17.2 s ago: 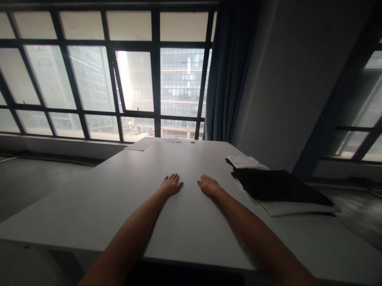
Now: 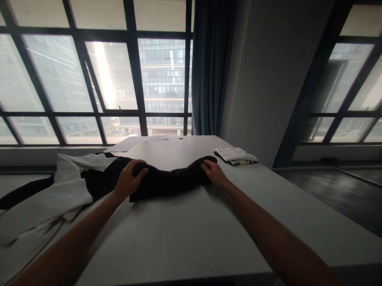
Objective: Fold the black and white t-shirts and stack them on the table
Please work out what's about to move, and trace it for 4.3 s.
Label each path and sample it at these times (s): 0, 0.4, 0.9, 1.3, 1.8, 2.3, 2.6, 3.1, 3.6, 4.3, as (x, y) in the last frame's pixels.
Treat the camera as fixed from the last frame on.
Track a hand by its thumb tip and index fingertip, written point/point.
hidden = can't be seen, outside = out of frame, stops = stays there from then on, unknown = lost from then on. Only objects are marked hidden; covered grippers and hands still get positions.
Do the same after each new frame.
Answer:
plain black t-shirt: (170, 181) (176, 193) (165, 182) (93, 161) (88, 170) stops
small white t-shirt: (236, 154) (236, 154) (236, 154) (236, 154) (233, 151) (170, 184) (176, 191) (167, 184) (170, 194) hidden
black t-shirt with yellow and white print: (240, 162) (240, 162) (240, 162) (240, 162) (240, 162) (240, 162) (240, 162) (240, 162) (240, 162) (234, 157)
left hand: (148, 171)/(146, 165) (166, 209)/(176, 199) (156, 183)/(165, 167) (103, 171)/(101, 166) (139, 179)/(139, 171) (157, 192)/(159, 178) (162, 189)/(163, 185) (145, 179)/(144, 180) (169, 209)/(171, 178) unknown

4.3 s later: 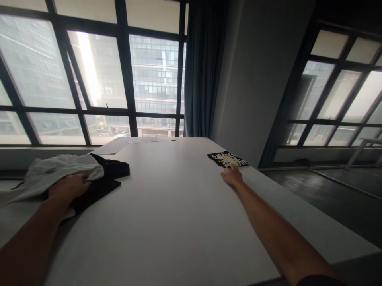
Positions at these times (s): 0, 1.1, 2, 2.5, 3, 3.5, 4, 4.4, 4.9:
black t-shirt with yellow and white print: (227, 160) (173, 193) (166, 187) (179, 196) (63, 176) (52, 182) (98, 178) (178, 202) (178, 217)
right hand: (223, 173)/(225, 170) (188, 182)/(190, 167) (207, 173)/(200, 167) (200, 188)/(195, 182) (197, 188)/(194, 185) (196, 190)/(193, 188) (195, 191)/(191, 180) (194, 192)/(188, 181) (200, 186)/(195, 178)

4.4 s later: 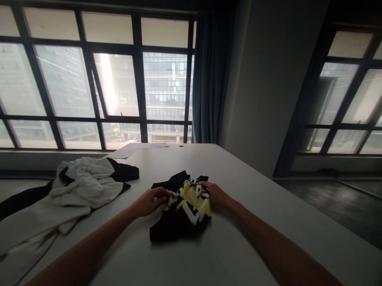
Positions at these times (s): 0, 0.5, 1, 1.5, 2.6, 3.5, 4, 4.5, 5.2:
black t-shirt with yellow and white print: (182, 205) (182, 220) (167, 215) (181, 213) (179, 163) (174, 196) (169, 209) (171, 215) (174, 198)
left hand: (168, 201)/(171, 196) (166, 210)/(172, 204) (149, 190)/(151, 185) (156, 226)/(168, 204) (141, 170)/(142, 169) (153, 196)/(150, 207) (147, 214)/(147, 207) (148, 196)/(149, 186) (142, 154)/(141, 152)
right hand: (200, 197)/(194, 186) (206, 192)/(201, 183) (205, 197)/(205, 199) (230, 178)/(230, 179) (227, 169)/(222, 165) (236, 186)/(228, 184) (242, 168)/(233, 175) (213, 195)/(216, 192) (229, 176)/(222, 174)

